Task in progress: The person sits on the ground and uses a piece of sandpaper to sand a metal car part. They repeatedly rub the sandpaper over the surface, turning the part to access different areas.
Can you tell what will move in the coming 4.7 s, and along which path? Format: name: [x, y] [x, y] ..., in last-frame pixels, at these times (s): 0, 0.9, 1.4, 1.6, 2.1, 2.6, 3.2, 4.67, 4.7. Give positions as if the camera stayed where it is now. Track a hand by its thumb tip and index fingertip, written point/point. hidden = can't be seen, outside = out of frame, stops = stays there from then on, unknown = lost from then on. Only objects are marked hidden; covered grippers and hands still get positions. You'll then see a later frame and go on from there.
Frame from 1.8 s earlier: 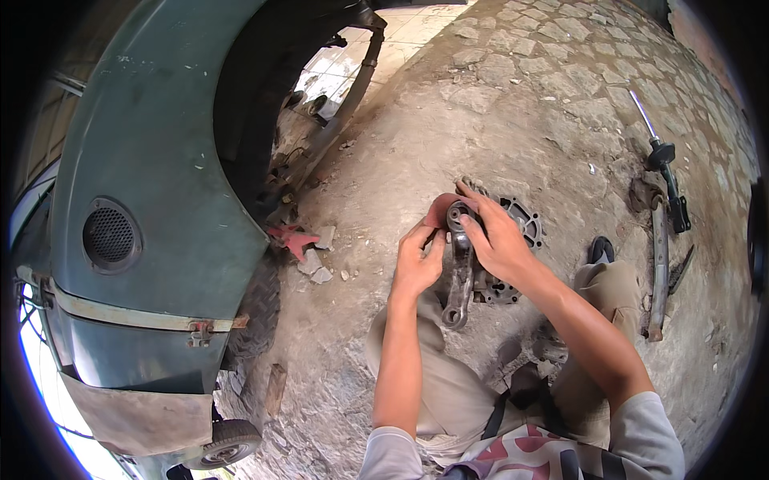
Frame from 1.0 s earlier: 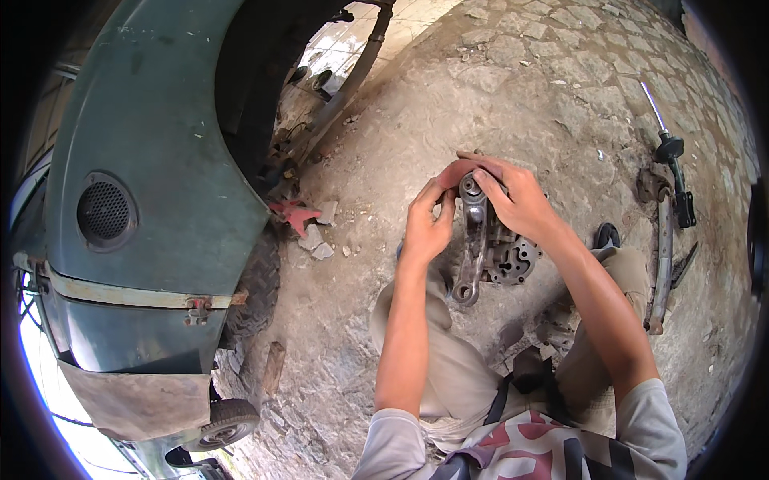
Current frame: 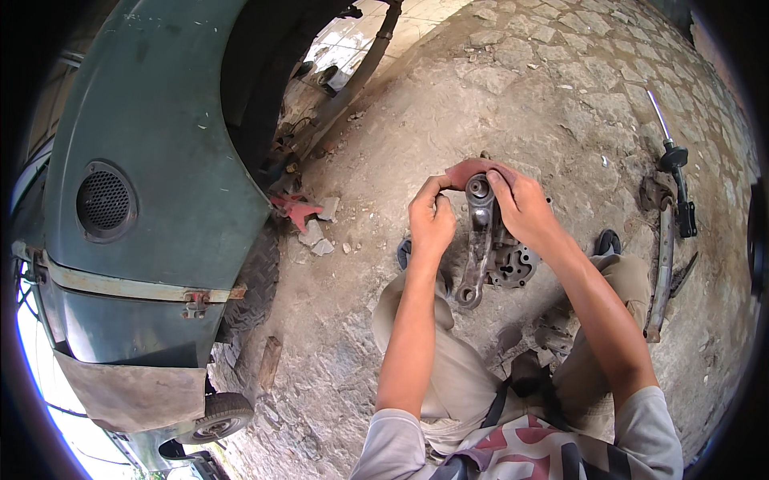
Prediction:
reddish sandpaper piece: [470, 168] [465, 174] [466, 174] [464, 174] [466, 172] [475, 170] [497, 156] [468, 182] [468, 180]
metal arm with two eyelets: [477, 240] [476, 242] [479, 242] [478, 242] [478, 243] [485, 237] [503, 230] [480, 251] [481, 249]
left hand: [440, 198]/[455, 181] [442, 195]/[454, 181] [442, 196]/[456, 183] [441, 197]/[455, 183] [444, 196]/[455, 178] [455, 191]/[466, 178] [466, 194]/[480, 166] [441, 201]/[451, 181] [439, 202]/[449, 181]

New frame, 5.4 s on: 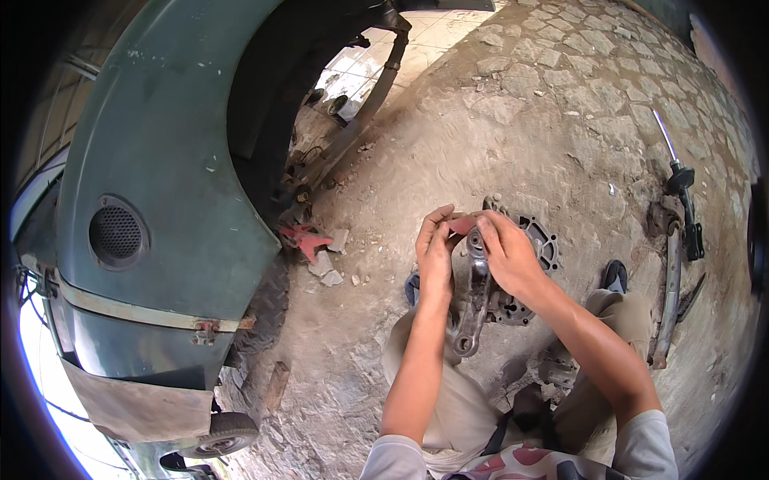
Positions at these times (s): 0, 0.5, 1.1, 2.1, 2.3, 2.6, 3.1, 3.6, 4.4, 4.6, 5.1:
reddish sandpaper piece: [463, 223] [445, 235] [487, 221] [496, 220] [485, 218] [468, 224] [458, 227] [447, 227] [447, 226] stops
metal arm with two eyelets: [476, 294] [471, 305] [495, 289] [497, 291] [491, 289] [478, 293] [472, 295] stops
left hand: [445, 224]/[451, 208] [424, 221]/[433, 213] [384, 227]/[412, 214] [423, 216]/[443, 214] [440, 218]/[457, 217] [417, 215]/[441, 214] [413, 212]/[436, 209] [417, 211]/[440, 209] stops
right hand: [480, 219]/[469, 224] [459, 231]/[454, 228] [506, 216]/[489, 224] [512, 210]/[485, 219] [505, 208]/[486, 214] [486, 208]/[461, 227] [469, 214]/[451, 229] [463, 215]/[454, 228] stops

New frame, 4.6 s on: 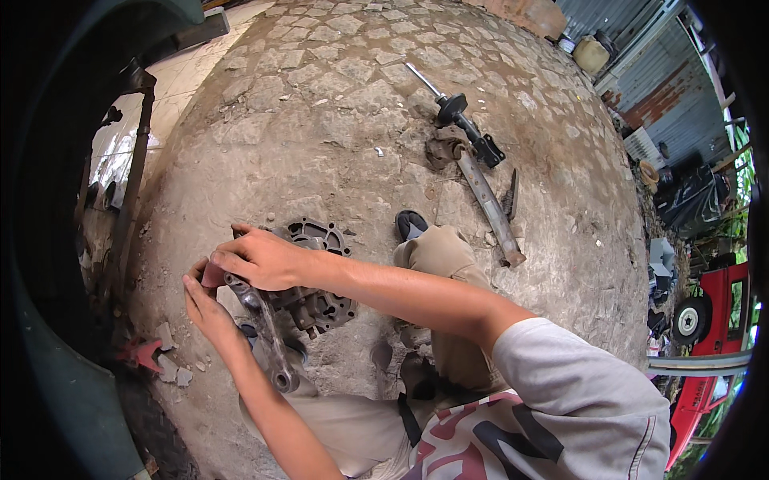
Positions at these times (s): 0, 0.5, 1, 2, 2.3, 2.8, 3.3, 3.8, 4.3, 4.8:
reddish sandpaper piece: [213, 274] [216, 270] [219, 269] [251, 228] [250, 227] [250, 232] [235, 241] [221, 261] stops
metal arm with two eyelets: [264, 330] [268, 327] [270, 325] [298, 289] [299, 287] [295, 295] [282, 306] [278, 314] stops
left hand: [181, 277]/[203, 261] [183, 274]/[205, 259] [188, 273]/[212, 259] [189, 255]/[220, 230] [196, 254]/[220, 233] [205, 259]/[218, 254] [253, 269]/[238, 251] [218, 279]/[196, 261] [180, 284]/[196, 263] [191, 274]/[209, 258]
right hand: [212, 260]/[222, 276] [214, 257]/[222, 271] [210, 253]/[222, 268] [254, 211]/[251, 234] [255, 208]/[249, 237] [258, 206]/[245, 245] [236, 223]/[229, 245] [221, 238]/[248, 264] [217, 237]/[250, 264] [221, 236]/[240, 262]

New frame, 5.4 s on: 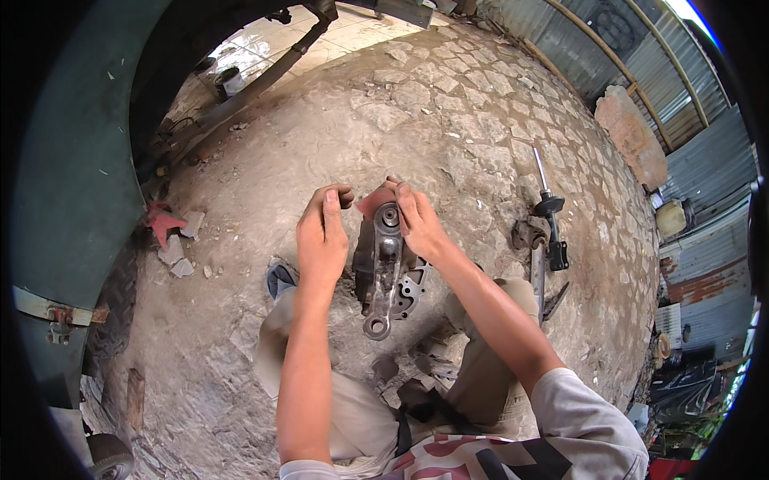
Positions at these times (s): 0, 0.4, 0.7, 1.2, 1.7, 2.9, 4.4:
reddish sandpaper piece: [376, 199] [369, 199] [363, 202] [357, 193] [348, 210] [355, 194] [373, 205]
metal arm with two eyelets: [383, 271] [377, 272] [377, 282] [365, 276] [376, 288] [359, 278] [376, 272]
left hand: [331, 192]/[345, 192] [320, 188]/[335, 190] [316, 184]/[335, 185] [394, 385]/[387, 383] [404, 408]/[381, 413] [367, 403]/[383, 380] [324, 277]/[322, 265]
right hand: [400, 179]/[364, 205] [388, 183]/[365, 207] [401, 162]/[373, 198] [374, 176]/[343, 195] [358, 210]/[353, 226] [376, 175]/[352, 201] [388, 191]/[372, 209]

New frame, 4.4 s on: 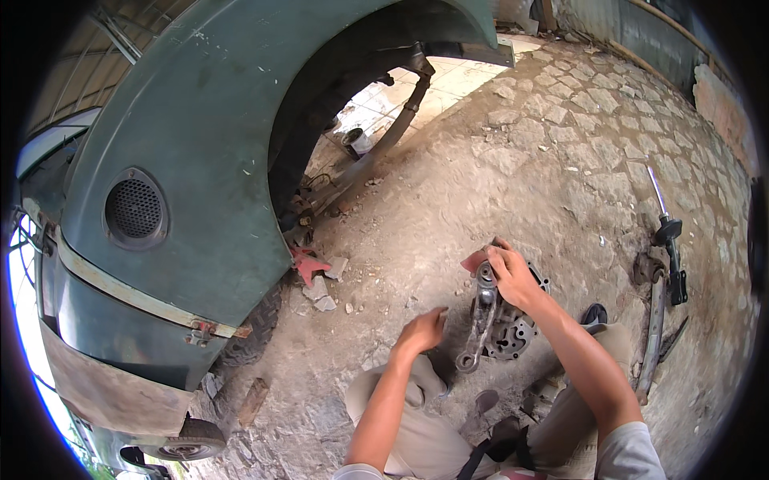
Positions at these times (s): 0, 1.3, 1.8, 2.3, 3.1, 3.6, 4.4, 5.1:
left hand: [443, 319]/[444, 308] [457, 274]/[471, 268] [466, 270]/[477, 255] [443, 262]/[460, 250] [461, 263]/[474, 249] [456, 259]/[476, 248] [415, 249]/[445, 235] [409, 260]/[445, 253]

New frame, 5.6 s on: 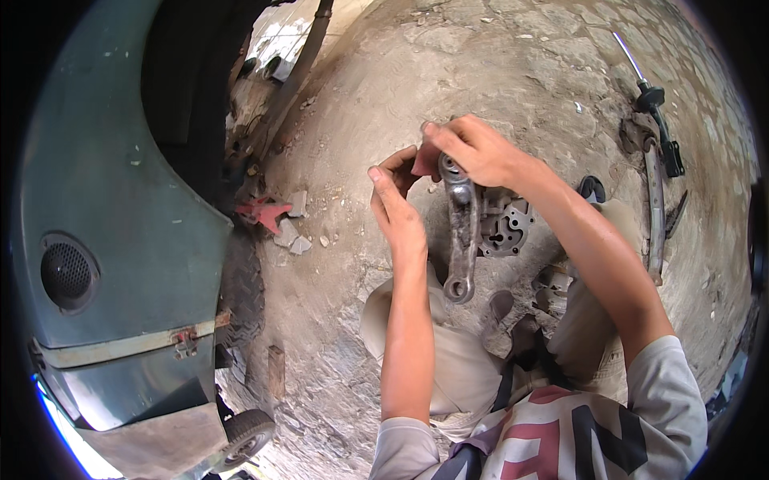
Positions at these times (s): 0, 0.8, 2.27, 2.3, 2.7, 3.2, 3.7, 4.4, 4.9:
reddish sandpaper piece: [427, 158] [393, 169] [429, 159] [431, 155] [418, 163] [410, 162] [416, 160] stops
metal arm with two eyelets: [461, 228] [447, 243] [458, 231] [460, 229] [454, 232] [445, 234] [453, 232] stops
left hand: [367, 168]/[408, 151] [354, 168]/[390, 150] [380, 156]/[429, 134] [381, 154]/[430, 132] [364, 164]/[409, 141] [384, 179]/[399, 144] [411, 173]/[413, 161] [385, 183]/[405, 167] [406, 173]/[409, 168]
right hand: [417, 129]/[422, 169] [401, 151]/[407, 178] [431, 134]/[422, 159] [432, 134]/[423, 158] [425, 137]/[417, 161] [417, 144]/[411, 160] [433, 148]/[424, 157] [427, 146]/[418, 163] [428, 141]/[416, 163]

